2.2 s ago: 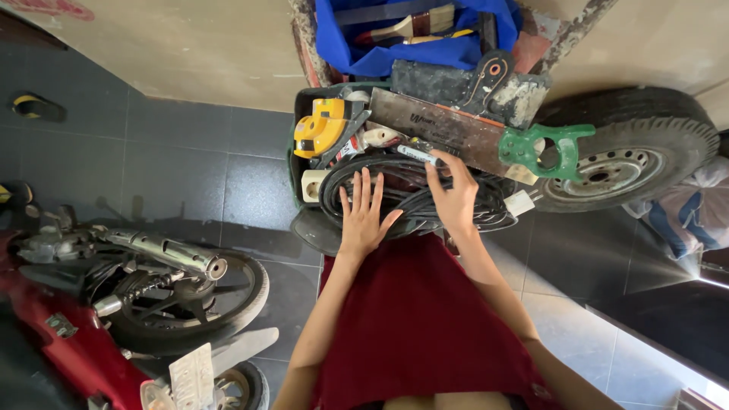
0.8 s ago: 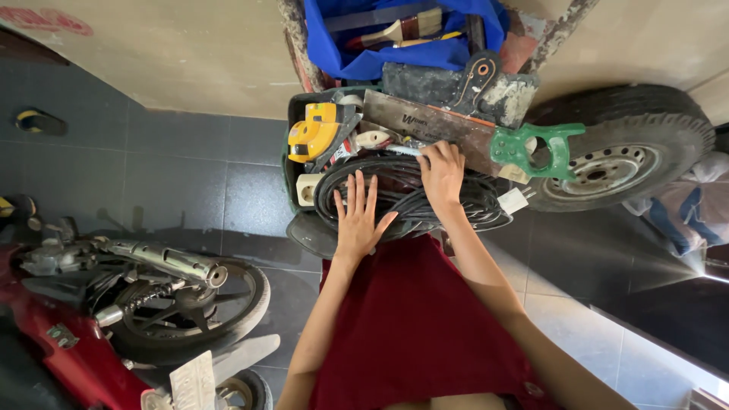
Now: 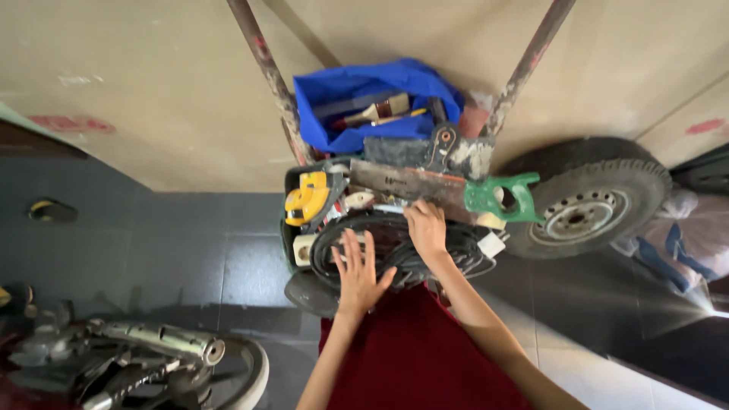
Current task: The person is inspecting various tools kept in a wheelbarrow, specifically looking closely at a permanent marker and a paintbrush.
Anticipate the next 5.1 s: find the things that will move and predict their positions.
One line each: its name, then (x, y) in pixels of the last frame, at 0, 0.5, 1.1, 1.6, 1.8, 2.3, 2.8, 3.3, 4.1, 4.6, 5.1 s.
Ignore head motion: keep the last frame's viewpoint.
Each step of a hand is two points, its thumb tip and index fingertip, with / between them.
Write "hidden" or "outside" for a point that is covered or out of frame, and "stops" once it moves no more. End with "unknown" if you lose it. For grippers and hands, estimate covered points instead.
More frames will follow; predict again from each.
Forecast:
wooden paintbrush with red-tipped handle: (374, 112) (374, 112) (363, 119) (366, 114) (377, 100) (412, 63) (469, 241) (439, 271) (458, 299) outside outside
left hand: (396, 267)/(365, 232) (394, 232)/(374, 201) (391, 236)/(369, 205) (392, 239)/(370, 206) (391, 238)/(367, 205) (382, 238)/(356, 205) (432, 268)/(436, 247) (410, 262)/(420, 262) (424, 259)/(427, 269) (530, 362)/(523, 385) outside
right hand: (408, 213)/(407, 214) (408, 207)/(406, 201) (378, 116)/(375, 111) (379, 127)/(378, 113) (386, 106)/(385, 100) (428, 87)/(433, 64) (480, 267)/(482, 252) (544, 310)/(579, 298) (507, 343)/(537, 331) outside outside

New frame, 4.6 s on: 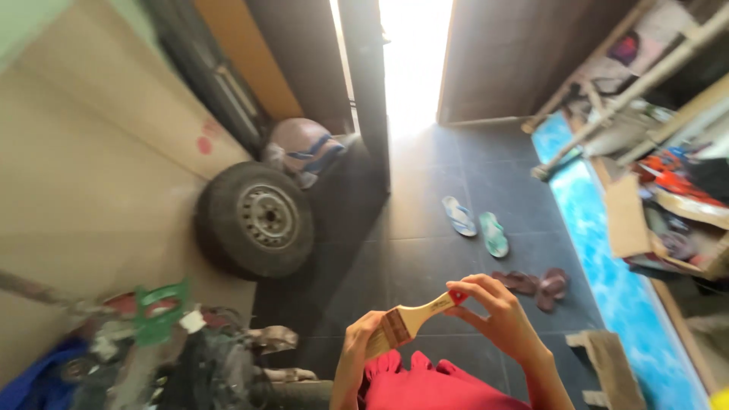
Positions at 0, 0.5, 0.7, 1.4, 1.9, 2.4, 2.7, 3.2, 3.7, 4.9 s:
wooden paintbrush with red-tipped handle: (412, 319) (474, 307) (505, 304) (518, 290) (501, 275) (483, 283) (518, 287) (535, 296) (518, 306) (460, 298)
left hand: (374, 317)/(393, 322) (435, 291)/(446, 310) (465, 286)/(470, 305) (531, 303)/(542, 297) (517, 303)/(512, 280) (478, 309)/(479, 292) (500, 304)/(512, 294) (518, 309)/(530, 301) (499, 321)/(515, 310) (442, 315)/(455, 301)
right hand: (452, 314)/(450, 286) (507, 317)/(514, 279) (543, 306)/(544, 283) (546, 321)/(552, 303) (522, 333)/(531, 309) (524, 315)/(520, 303) (538, 312)/(535, 278) (553, 309)/(562, 273) (546, 308)/(550, 271) (496, 306)/(480, 278)

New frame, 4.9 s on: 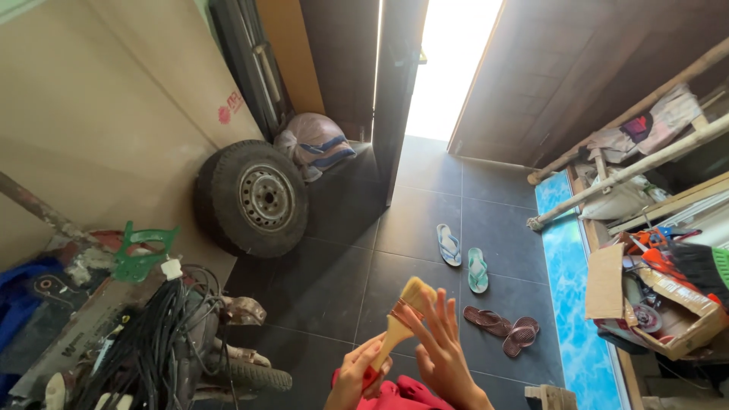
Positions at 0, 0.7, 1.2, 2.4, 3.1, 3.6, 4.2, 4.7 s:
wooden paintbrush with red-tipped handle: (396, 329) (361, 328) (368, 328) (420, 350) (439, 362) (451, 372) (453, 386) (441, 383)
left hand: (373, 342)/(392, 332) (341, 340)/(355, 330) (345, 345)/(361, 332) (395, 358)/(418, 350) (415, 373)/(434, 364) (425, 380)/(444, 369) (432, 392)/(452, 384) (418, 392)/(438, 384)
right hand: (427, 344)/(411, 311) (388, 345)/(356, 321) (390, 334)/(384, 294) (437, 374)/(438, 334) (449, 379)/(462, 341) (463, 393)/(480, 357) (467, 401)/(464, 362) (464, 400)/(452, 362)

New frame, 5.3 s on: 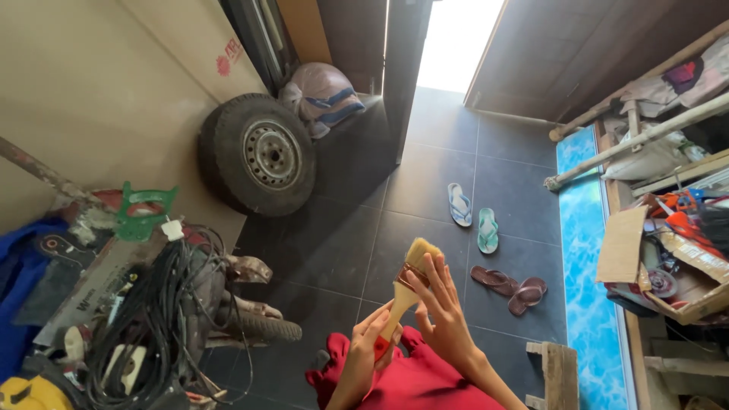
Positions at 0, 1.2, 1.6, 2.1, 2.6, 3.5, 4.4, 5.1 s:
wooden paintbrush with red-tipped handle: (404, 296) (323, 331) (301, 346) (316, 347) (302, 349) (282, 367) (223, 355) (226, 375)
left hand: (382, 313)/(399, 300) (302, 358)/(319, 337) (281, 375)/(296, 357) (296, 374)/(307, 360) (280, 384)/(295, 365) (272, 407)/(281, 374) (223, 393)/(230, 357) outside/(232, 381)
right hand: (424, 302)/(409, 274) (354, 317)/(358, 282) (340, 334)/(323, 303) (337, 336)/(318, 303) (329, 343)/(323, 305) (323, 365)/(294, 359) (253, 326)/(220, 324) (252, 347)/(210, 367)

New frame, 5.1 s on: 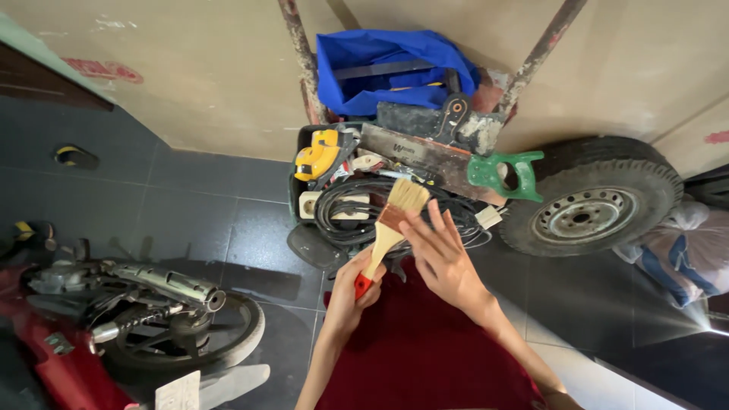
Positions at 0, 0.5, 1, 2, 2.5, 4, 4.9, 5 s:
wooden paintbrush with red-tipped handle: (388, 233) (374, 210) (352, 206) (362, 215) (370, 171) (365, 203) (377, 192) (376, 191)
left hand: (363, 258)/(383, 239) (346, 234)/(366, 216) (328, 230)/(347, 214) (337, 233)/(354, 222) (340, 193)/(363, 178) (337, 224)/(361, 212) (350, 211)/(370, 199) (349, 211)/(369, 198)
right hand: (417, 251)/(402, 224) (414, 235)/(399, 208) (386, 235)/(366, 207) (376, 242)/(363, 211) (403, 196)/(398, 160) (388, 226)/(391, 190) (386, 240)/(399, 202) (382, 237)/(393, 198)

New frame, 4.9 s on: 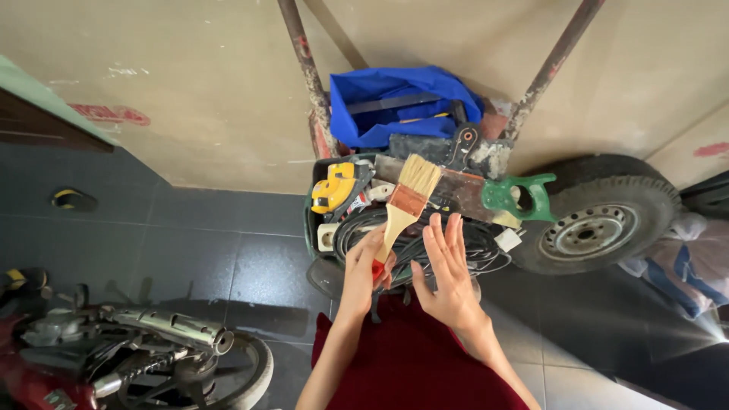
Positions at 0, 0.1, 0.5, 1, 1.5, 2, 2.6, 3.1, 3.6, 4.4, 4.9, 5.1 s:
wooden paintbrush with red-tipped handle: (401, 216) (400, 216) (395, 219) (388, 220) (399, 228) (386, 220) (372, 206) (384, 211) (387, 218) (388, 224) (386, 233) (387, 236)
left hand: (376, 236)/(394, 224) (375, 237)/(393, 223) (367, 240)/(390, 230) (365, 248)/(382, 224) (372, 254)/(390, 229) (358, 248)/(377, 229) (359, 243)/(358, 223) (335, 248)/(363, 236) (330, 246)/(361, 241) (341, 242)/(357, 240) (325, 244)/(351, 248) (328, 246)/(353, 248)
right hand: (414, 264)/(430, 226) (410, 260)/(423, 222) (409, 259)/(414, 224) (431, 264)/(458, 230) (391, 273)/(397, 231) (371, 304)/(367, 257) (378, 272)/(368, 244) (382, 274)/(365, 247) (383, 272)/(373, 243) (401, 262)/(391, 240) (384, 262)/(390, 231) (387, 254)/(380, 235)

